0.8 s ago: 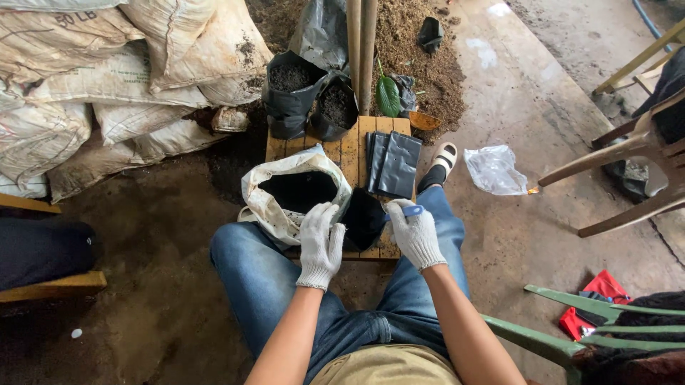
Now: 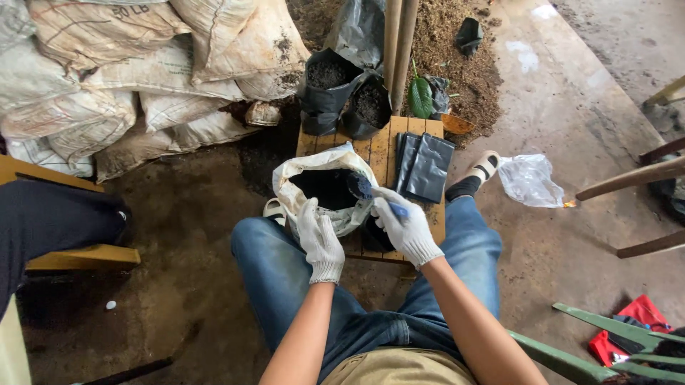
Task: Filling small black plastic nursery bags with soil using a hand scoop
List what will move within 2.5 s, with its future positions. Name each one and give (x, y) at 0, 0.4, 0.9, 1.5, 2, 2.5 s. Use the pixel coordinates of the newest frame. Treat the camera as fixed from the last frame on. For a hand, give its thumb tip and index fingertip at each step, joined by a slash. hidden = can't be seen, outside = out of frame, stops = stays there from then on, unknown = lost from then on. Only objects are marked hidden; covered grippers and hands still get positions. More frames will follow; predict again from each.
blue plastic hand scoop: (379, 197) (360, 208) (364, 204) (414, 199) (413, 230) (410, 233)
left hand: (316, 213)/(313, 199) (315, 213)/(307, 198) (320, 212)/(313, 196) (354, 220)/(347, 200) (365, 224)/(362, 205) (362, 223)/(360, 204)
right hand: (377, 201)/(373, 192) (353, 204)/(348, 194) (368, 197)/(357, 193) (447, 186)/(422, 188) (410, 223)/(404, 223) (408, 232)/(400, 225)

